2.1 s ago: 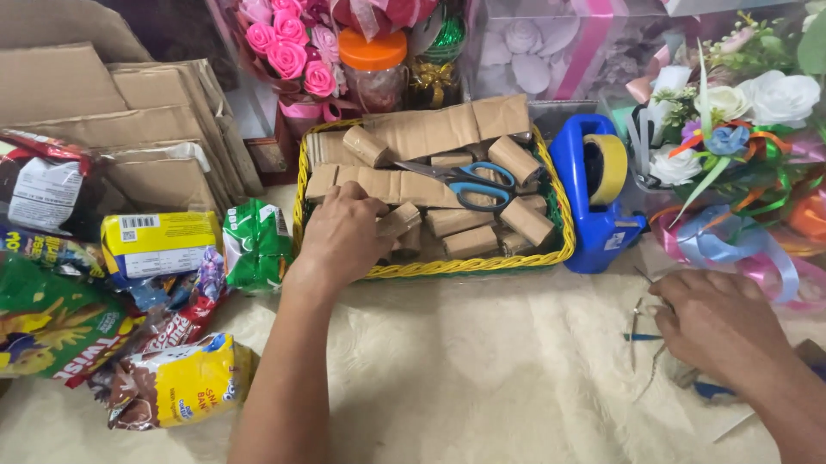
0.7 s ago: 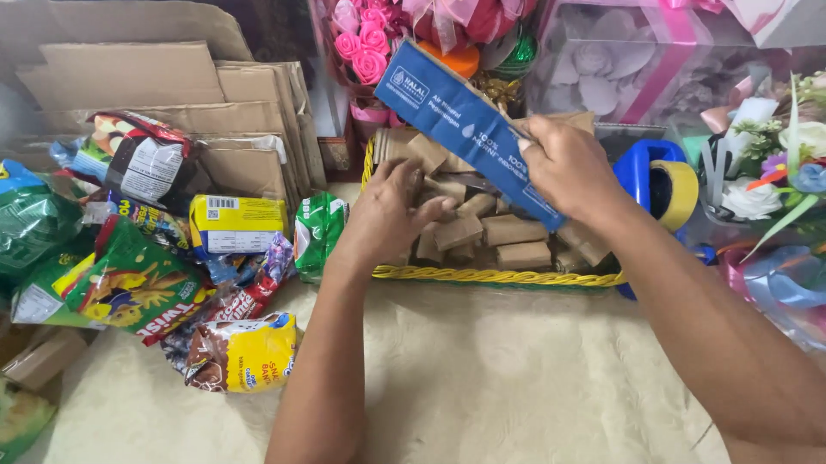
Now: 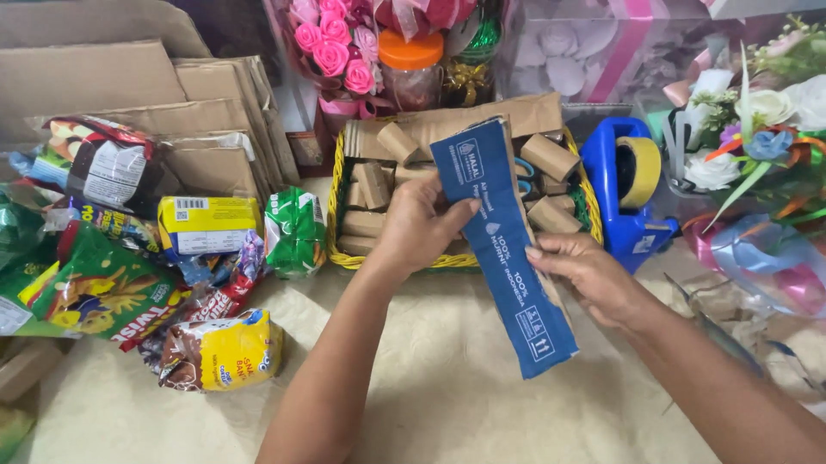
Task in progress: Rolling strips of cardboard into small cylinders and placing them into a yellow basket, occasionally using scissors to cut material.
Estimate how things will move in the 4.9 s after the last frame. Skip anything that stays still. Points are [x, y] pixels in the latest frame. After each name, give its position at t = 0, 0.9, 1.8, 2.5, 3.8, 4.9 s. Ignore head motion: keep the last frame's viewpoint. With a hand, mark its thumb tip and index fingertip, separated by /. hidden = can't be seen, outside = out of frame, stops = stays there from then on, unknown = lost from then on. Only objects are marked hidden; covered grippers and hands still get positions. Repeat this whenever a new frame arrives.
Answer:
blue and brown cardboard strip: [503, 245] [555, 333] [528, 278] [499, 263] [461, 192] [418, 201]
left hand: [481, 203]/[478, 192] [496, 333]/[550, 339] [515, 386]/[504, 352] [473, 360]/[472, 347] [483, 295]/[494, 314] [450, 272]/[468, 265]
right hand: [522, 253]/[508, 261] [599, 270]/[567, 251] [573, 229]/[548, 206] [558, 237]/[530, 195] [486, 325]/[500, 312] [535, 331]/[541, 324]

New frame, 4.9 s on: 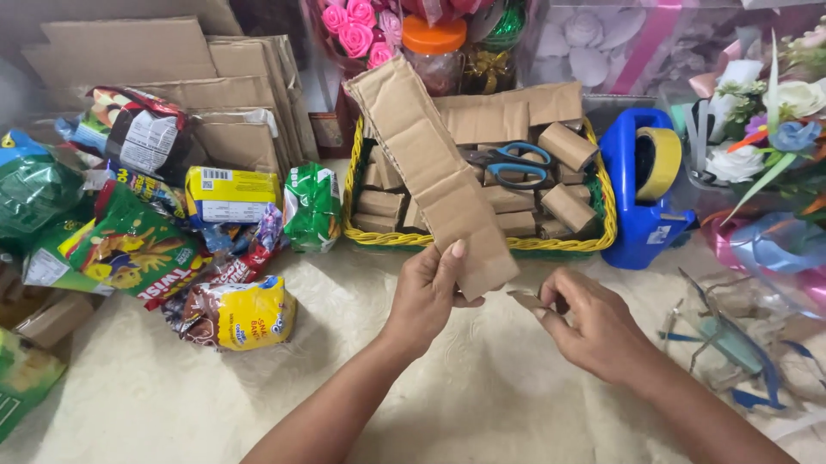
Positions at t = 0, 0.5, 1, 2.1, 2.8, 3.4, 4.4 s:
blue and brown cardboard strip: [432, 174] [473, 188] [543, 227] [417, 216] [405, 206] [426, 214] [495, 225]
blue-handled scissors: [493, 159] [493, 159] [493, 159] [493, 159] [511, 147] [640, 308] [640, 355]
small brown cardboard piece: [527, 300] [563, 289] [558, 298] hidden [561, 295] stops
left hand: [460, 245]/[479, 243] [490, 279]/[498, 283] [474, 305]/[459, 311] [457, 257]/[461, 264] [452, 260]/[458, 269] [472, 267]/[483, 263] [529, 288]/[536, 289]
right hand: [542, 313]/[549, 306] [580, 295]/[563, 265] [580, 292]/[564, 290] [520, 242]/[511, 234] [531, 164]/[549, 146] [633, 349]/[636, 338] [608, 382]/[642, 382]

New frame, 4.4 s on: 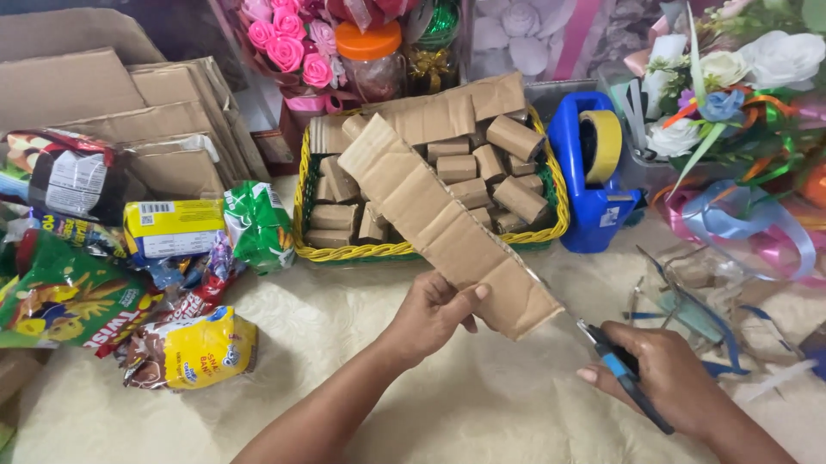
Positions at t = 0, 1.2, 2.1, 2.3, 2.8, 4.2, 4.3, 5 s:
blue and brown cardboard strip: [447, 227] [473, 385] [491, 384] [467, 387] [470, 377] stops
blue-handled scissors: [599, 343] [476, 134] [465, 157] stops
small brown cardboard piece: [526, 288] [526, 288] [526, 288] [518, 285] [489, 300] [464, 323] stops
left hand: [486, 288]/[495, 286] [439, 335]/[461, 313] [452, 334]/[461, 315] [445, 336]/[461, 306] [449, 318]/[452, 288] [454, 318]/[452, 324] [457, 316]/[451, 323] [455, 327]/[455, 328]
right hand: [579, 370]/[613, 366] [463, 161]/[521, 119] [490, 245]/[503, 211] [534, 289]/[538, 275] [503, 304]/[512, 303] [477, 322]/[485, 327] [476, 322]/[481, 326] [472, 322]/[477, 323]

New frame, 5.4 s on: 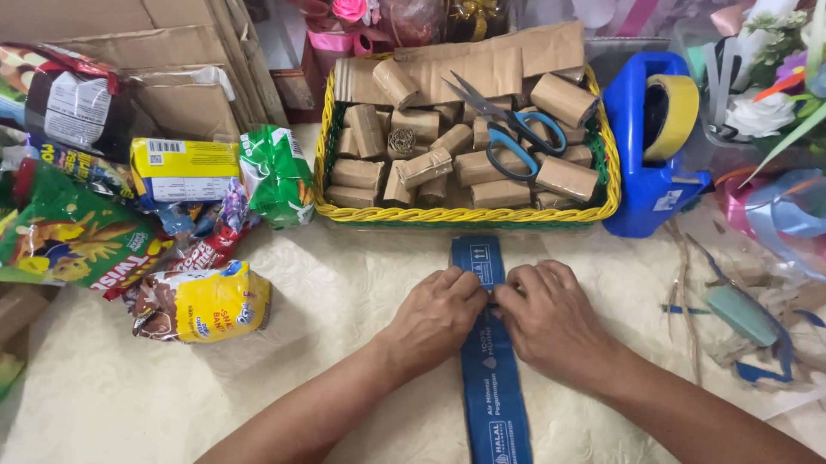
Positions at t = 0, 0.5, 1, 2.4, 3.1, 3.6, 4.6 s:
blue and brown cardboard strip: [489, 353] [490, 352] [492, 354] [488, 353] [489, 357] [489, 359] [557, 284]
small brown cardboard piece: [490, 302] [485, 289] [488, 295] outside outside outside [768, 412]
left hand: [478, 298]/[476, 304] [475, 285]/[472, 281] [478, 289]/[475, 284] outside/[481, 456] outside [467, 319]/[473, 304] [479, 309]/[455, 303]
right hand: [500, 304]/[502, 297] [500, 293]/[498, 297] [506, 298]/[509, 296] [531, 463]/[517, 461] outside/[516, 460] [515, 462]/outside [791, 409]/[757, 384]

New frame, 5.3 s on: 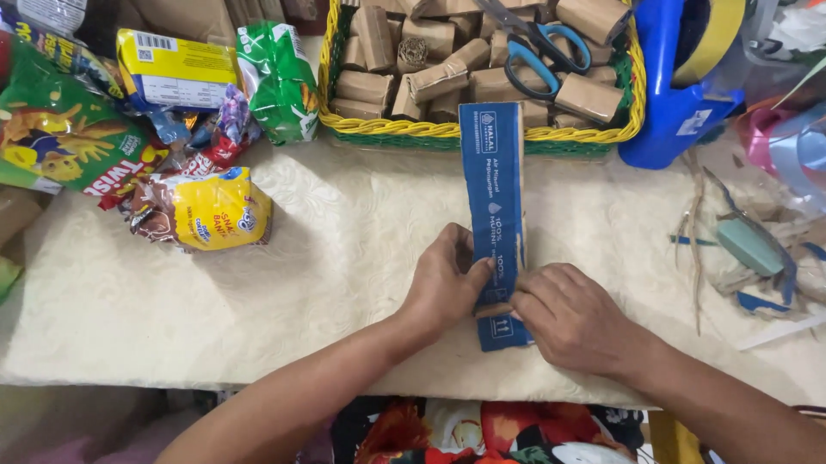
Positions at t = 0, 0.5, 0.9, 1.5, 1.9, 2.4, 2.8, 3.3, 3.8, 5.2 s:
blue and brown cardboard strip: [496, 222] [501, 226] [502, 222] [502, 221] [504, 221] [520, 216] [497, 218] [487, 218] [495, 215] [497, 208]
small brown cardboard piece: [494, 309] [503, 321] [509, 333] [515, 335] hidden hidden hidden hidden hidden hidden
left hand: [488, 263]/[477, 249] [480, 313]/[500, 316] [487, 332]/[495, 333] [496, 342]/[501, 332] [500, 335]/[500, 333] [475, 321]/[487, 329] [486, 316]/[483, 328] [492, 332]/[512, 318] [495, 325]/[502, 310] [485, 295]/[488, 306]
right hand: [513, 306]/[508, 300] [515, 321]/[518, 316] [527, 337]/[522, 329] [529, 338]/[525, 333] [539, 326]/[524, 324] [535, 318]/[530, 328] [536, 329]/[534, 325] [537, 317]/[527, 317] [536, 314]/[528, 314] [530, 297]/[530, 299]

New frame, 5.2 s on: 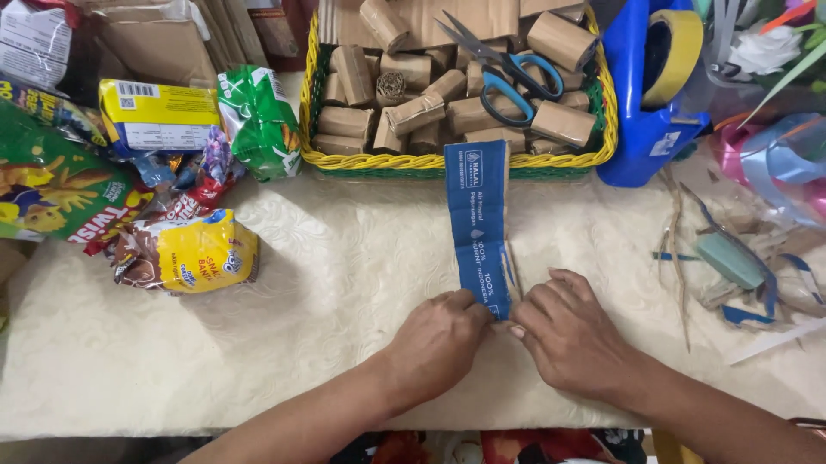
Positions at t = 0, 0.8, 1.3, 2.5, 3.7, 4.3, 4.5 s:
blue and brown cardboard strip: [480, 235] [472, 228] [471, 226] [474, 216] [455, 253] [433, 242] [433, 242]
left hand: [473, 321]/[477, 332] [476, 323]/[487, 323] [485, 300]/[483, 303] [482, 292]/[470, 282] [487, 318]/[470, 321] [477, 315]/[469, 302] [465, 305]/[472, 294]
right hand: [517, 323]/[518, 324] [512, 307]/[518, 308] [511, 303]/[523, 306] [511, 283]/[517, 294] [529, 349]/[499, 314] [518, 308]/[489, 290] [513, 300]/[484, 289]

